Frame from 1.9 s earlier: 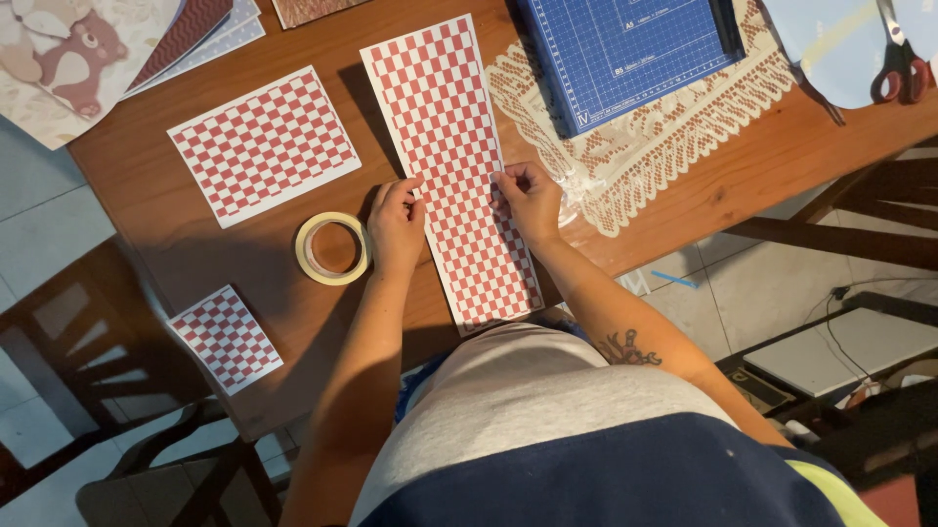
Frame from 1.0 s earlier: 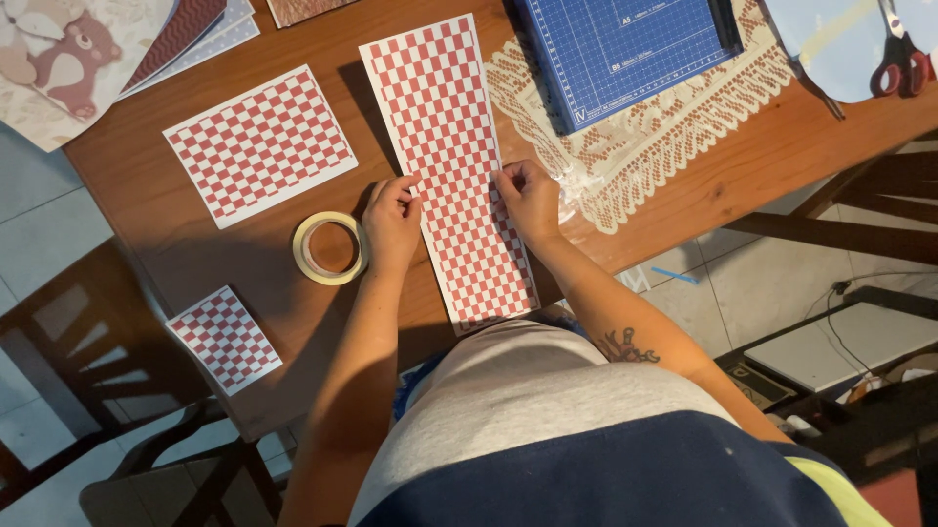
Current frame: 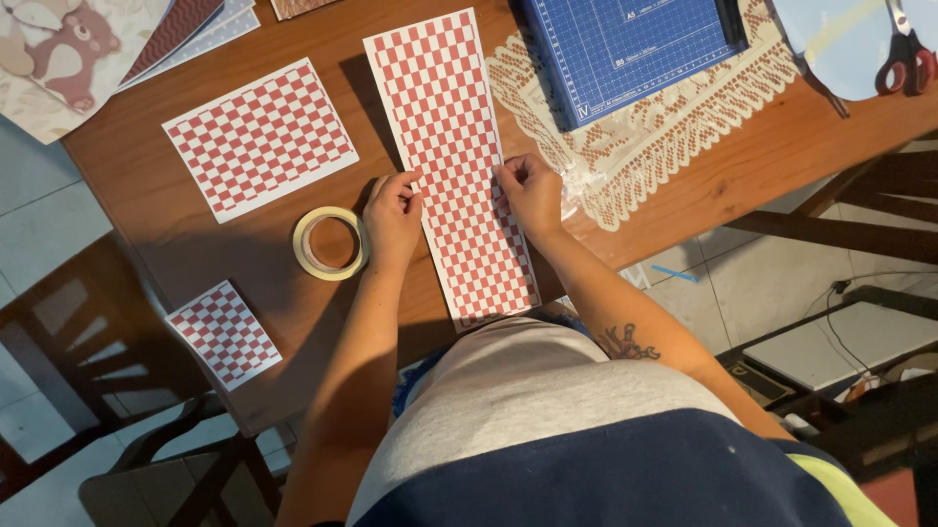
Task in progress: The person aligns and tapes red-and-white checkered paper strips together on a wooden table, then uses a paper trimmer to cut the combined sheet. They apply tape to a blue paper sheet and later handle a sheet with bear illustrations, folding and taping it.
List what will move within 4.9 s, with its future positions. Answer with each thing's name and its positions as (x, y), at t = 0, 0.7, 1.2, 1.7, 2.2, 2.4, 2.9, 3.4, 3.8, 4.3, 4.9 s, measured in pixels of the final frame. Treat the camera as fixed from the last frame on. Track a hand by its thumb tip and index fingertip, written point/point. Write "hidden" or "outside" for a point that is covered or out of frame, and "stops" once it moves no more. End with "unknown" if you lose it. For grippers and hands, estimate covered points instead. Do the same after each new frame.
right hand: (500, 167)/(506, 173) (497, 165)/(504, 173) (498, 167)/(508, 169) (509, 162)/(524, 165) (509, 162)/(523, 165) (510, 162)/(523, 165) (509, 162)/(521, 165) (446, 234)/(441, 213) (443, 237)/(428, 207) stops

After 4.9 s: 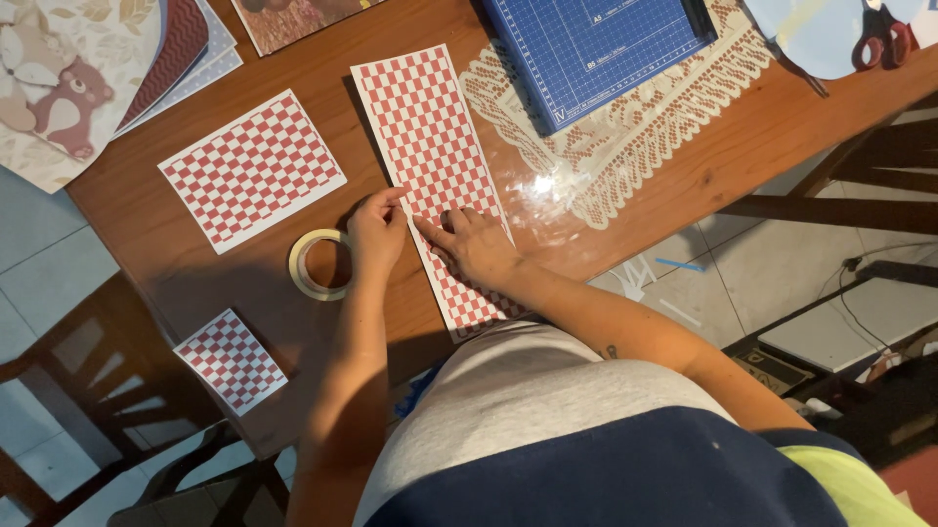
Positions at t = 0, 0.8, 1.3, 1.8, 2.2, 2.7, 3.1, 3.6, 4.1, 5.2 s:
red-and-white checkered paper strip: (419, 130) (417, 131) (440, 131) (548, 185) (554, 207) (555, 214) (560, 213) (558, 228) (558, 209) (556, 209)
red-and-white checkered paper strip: (467, 271) (468, 272) (471, 271) (424, 276) (432, 280) stops
left hand: (400, 210)/(406, 191) (418, 234)/(406, 212) (472, 267)/(467, 230) (477, 255)/(466, 230) (479, 263)/(482, 238) (495, 263)/(492, 232) (496, 262)/(491, 235) (491, 261)/(492, 230) (500, 264)/(493, 227) (511, 281)/(513, 249)
right hand: (433, 250)/(417, 219) (433, 251)/(429, 210) (479, 150)/(489, 152) (541, 255)/(546, 259) (599, 180)/(636, 160) (597, 173)/(609, 176) (591, 167)/(595, 161) (603, 182)/(605, 173) (599, 163)/(601, 150) (591, 162)/(593, 150)

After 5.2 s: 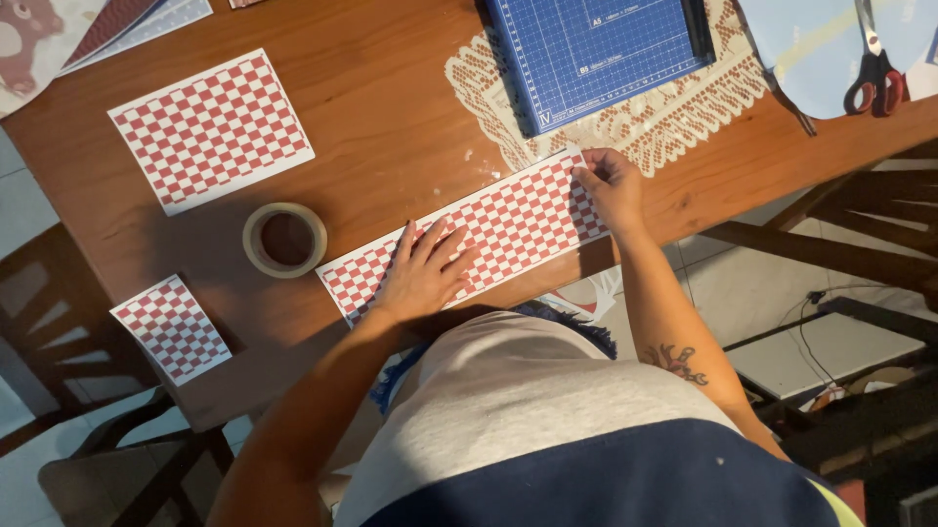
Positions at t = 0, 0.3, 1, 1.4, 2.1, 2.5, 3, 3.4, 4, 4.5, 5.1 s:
red-and-white checkered paper strip: (529, 214) (527, 212) (532, 217) (533, 216) (518, 229) (494, 226) (462, 223) stops
red-and-white checkered paper strip: (391, 275) (390, 274) (394, 274) (398, 280) (388, 296) (368, 309) (339, 319) (341, 333) (342, 320) stops
small red-and-white checkered paper piece: (173, 328) (173, 328) (173, 328) (173, 328) (173, 328) (179, 328) (168, 325) (284, 286) (530, 178) stops
left hand: (473, 281)/(479, 249) (475, 318)/(493, 277) (473, 309)/(491, 281) (484, 295)/(474, 249) (440, 253)/(415, 209) (199, 304)/(114, 333) (132, 331)/(89, 331) (234, 271)/(206, 231) (456, 274)/(452, 231) (447, 301)/(456, 262) (448, 299)/(455, 259)
right hand: (571, 169)/(576, 158) (572, 169)/(578, 157) (484, 276)/(469, 246) (487, 286)/(476, 262) (489, 317)/(467, 295) (471, 315)/(449, 291) (449, 312)/(420, 294) (426, 306)/(411, 280) (562, 203)/(565, 203) (560, 198)/(564, 196) (560, 199)/(563, 195)

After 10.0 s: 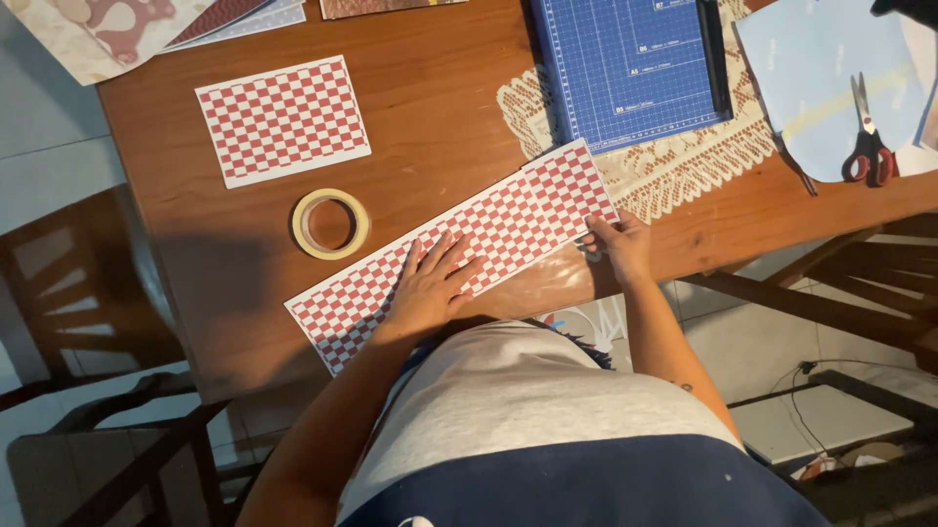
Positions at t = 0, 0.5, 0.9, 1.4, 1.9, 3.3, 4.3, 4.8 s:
small red-and-white checkered paper piece: (569, 190) (571, 191) (572, 191) (573, 191) (578, 185) (294, 338) (294, 346) (297, 345)
left hand: (470, 299)/(483, 260) (471, 300)/(484, 263) (471, 300)/(483, 262) (471, 299)/(484, 260) (472, 298)/(485, 260) (296, 344)/(293, 357) stops
right hand: (588, 220)/(592, 220) (590, 219)/(595, 219) (589, 220)/(595, 220) (590, 219)/(595, 219) (593, 215)/(599, 218) (420, 303)/(404, 257) stops

